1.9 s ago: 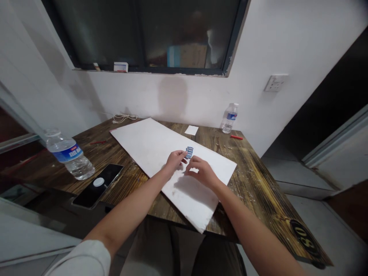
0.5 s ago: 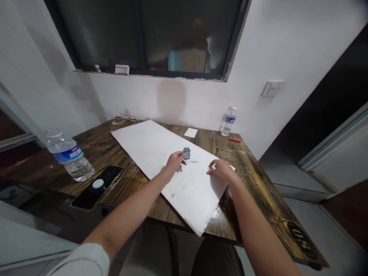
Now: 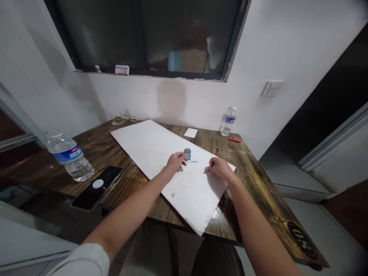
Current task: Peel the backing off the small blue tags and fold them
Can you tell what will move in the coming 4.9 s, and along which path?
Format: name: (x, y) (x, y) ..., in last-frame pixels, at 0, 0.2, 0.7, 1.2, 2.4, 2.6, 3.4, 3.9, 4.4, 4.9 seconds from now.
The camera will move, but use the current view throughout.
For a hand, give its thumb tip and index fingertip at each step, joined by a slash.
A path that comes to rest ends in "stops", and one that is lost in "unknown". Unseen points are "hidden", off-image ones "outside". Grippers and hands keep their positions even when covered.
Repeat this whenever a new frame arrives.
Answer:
bunch of small blue tags: (187, 154) (190, 157) (191, 157) (182, 153) (195, 161) (194, 157) (185, 152) stops
left hand: (187, 155)/(186, 159) (190, 157)/(189, 162) (192, 156)/(191, 161) (182, 154)/(181, 158) (195, 162)/(192, 164) (195, 160)/(192, 164) (186, 153)/(185, 156) stops
right hand: (206, 169)/(210, 167) (202, 158)/(203, 159) (193, 163)/(191, 162) (195, 167)/(194, 157) (197, 158)/(197, 160) (195, 159)/(198, 160) (188, 175)/(184, 171) (190, 176)/(183, 175) (190, 178)/(185, 178) (190, 176)/(186, 177)

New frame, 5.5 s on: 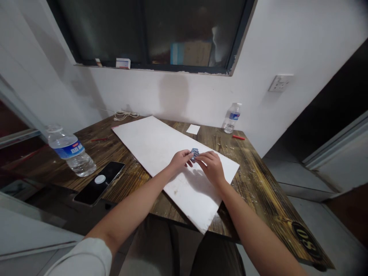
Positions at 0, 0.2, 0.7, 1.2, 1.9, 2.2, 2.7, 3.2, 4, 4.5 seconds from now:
bunch of small blue tags: (194, 154) (194, 154) (185, 148) (188, 149) (195, 156) (203, 154) (202, 155) (200, 156) (200, 157) (196, 159)
left hand: (195, 154)/(193, 159) (195, 155)/(193, 158) (185, 149)/(186, 151) (187, 150)/(187, 153) (196, 157)/(194, 160) (187, 153)/(189, 152) (185, 159)/(188, 157) (185, 161)/(189, 159) (185, 157)/(189, 154) (193, 157)/(192, 155)
right hand: (196, 160)/(194, 160) (196, 160)/(194, 158) (196, 167)/(191, 162) (197, 166)/(195, 165) (198, 158)/(197, 157) (202, 155)/(204, 148) (201, 156)/(201, 154) (199, 157)/(199, 155) (199, 157)/(200, 156) (194, 160)/(195, 158)

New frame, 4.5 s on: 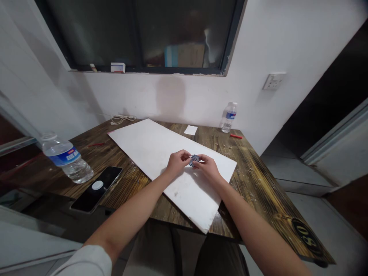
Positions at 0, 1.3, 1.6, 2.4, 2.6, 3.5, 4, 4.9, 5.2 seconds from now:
left hand: (191, 158)/(190, 156) (192, 167)/(192, 163) (192, 168)/(193, 163) (191, 169)/(193, 163) (192, 170)/(193, 161) (196, 161)/(199, 157) (196, 160)/(197, 164) (196, 161)/(195, 165) (196, 162)/(194, 165)
right hand: (192, 162)/(193, 159) (196, 168)/(196, 165) (195, 169)/(196, 166) (196, 170)/(196, 166) (196, 171)/(196, 165) (195, 160)/(196, 165) stops

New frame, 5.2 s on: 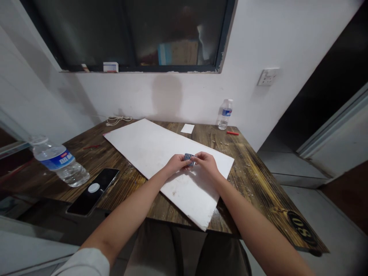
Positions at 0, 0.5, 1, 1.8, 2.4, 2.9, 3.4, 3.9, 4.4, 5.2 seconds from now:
small blue tag: hidden hidden hidden hidden hidden hidden hidden hidden (199, 154) (202, 163)
left hand: (193, 161)/(191, 164) (191, 159)/(189, 161) (188, 154)/(187, 156) (188, 157)/(187, 159) (192, 161)/(192, 164) (190, 157)/(188, 160) (191, 159)/(188, 161) (193, 167)/(193, 167) (192, 157)/(192, 159) (190, 158)/(189, 159)
right hand: (191, 157)/(195, 159) (192, 156)/(193, 157) (198, 155)/(198, 158) (199, 159)/(199, 160) (194, 155)/(196, 159) (202, 154)/(201, 158) (201, 159)/(204, 160) (192, 161)/(196, 162) (200, 153)/(202, 154) (202, 159)/(201, 158)

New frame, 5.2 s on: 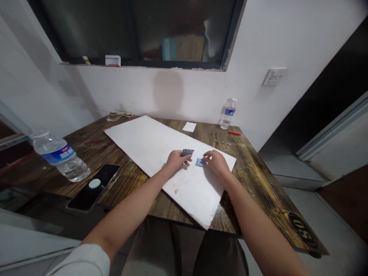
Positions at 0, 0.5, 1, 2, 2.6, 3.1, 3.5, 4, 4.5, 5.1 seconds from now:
bunch of small blue tags: (187, 153) (188, 155) (185, 152) (195, 156) (191, 154) (187, 151) (190, 155) (187, 151) (187, 151) (191, 157)
left hand: (192, 156)/(190, 158) (195, 158)/(192, 160) (191, 154)/(189, 156) (197, 162)/(199, 162) (194, 158)/(194, 161) (191, 154)/(190, 156) (194, 158)/(192, 160) (191, 154)/(189, 157) (190, 153)/(192, 156) (197, 160)/(195, 162)
right hand: (204, 158)/(203, 157) (201, 152)/(201, 156) (198, 164)/(194, 159) (197, 156)/(200, 158) (196, 154)/(198, 155) (200, 154)/(201, 158) (196, 155)/(198, 158) (201, 156)/(201, 157) (202, 153)/(201, 158) (196, 154)/(198, 159)

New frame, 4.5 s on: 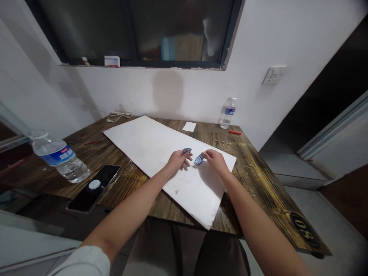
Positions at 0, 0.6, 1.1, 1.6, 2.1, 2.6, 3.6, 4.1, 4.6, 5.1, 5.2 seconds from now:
bunch of small blue tags: (187, 151) (192, 157) (186, 151) (192, 157) (186, 150) (185, 149) (193, 155) (185, 150) (191, 157) (185, 150) (185, 150)
small blue tag: hidden hidden hidden hidden hidden hidden hidden (197, 156) (196, 168) stops
left hand: (190, 153)/(192, 156) (197, 160)/(195, 162) (191, 153)/(190, 157) (198, 161)/(196, 164) (189, 151)/(191, 154) (187, 151)/(189, 153) (195, 158)/(197, 161) (191, 153)/(190, 156) (196, 160)/(194, 162) (190, 151)/(191, 154) (190, 151)/(190, 154)
right hand: (202, 153)/(201, 158) (196, 154)/(199, 159) (205, 156)/(207, 162) (196, 156)/(199, 159) (203, 155)/(204, 160) (198, 164)/(196, 157) (197, 154)/(199, 157) (199, 153)/(200, 156) (196, 155)/(197, 156) (202, 155)/(201, 158) (201, 160)/(200, 163)

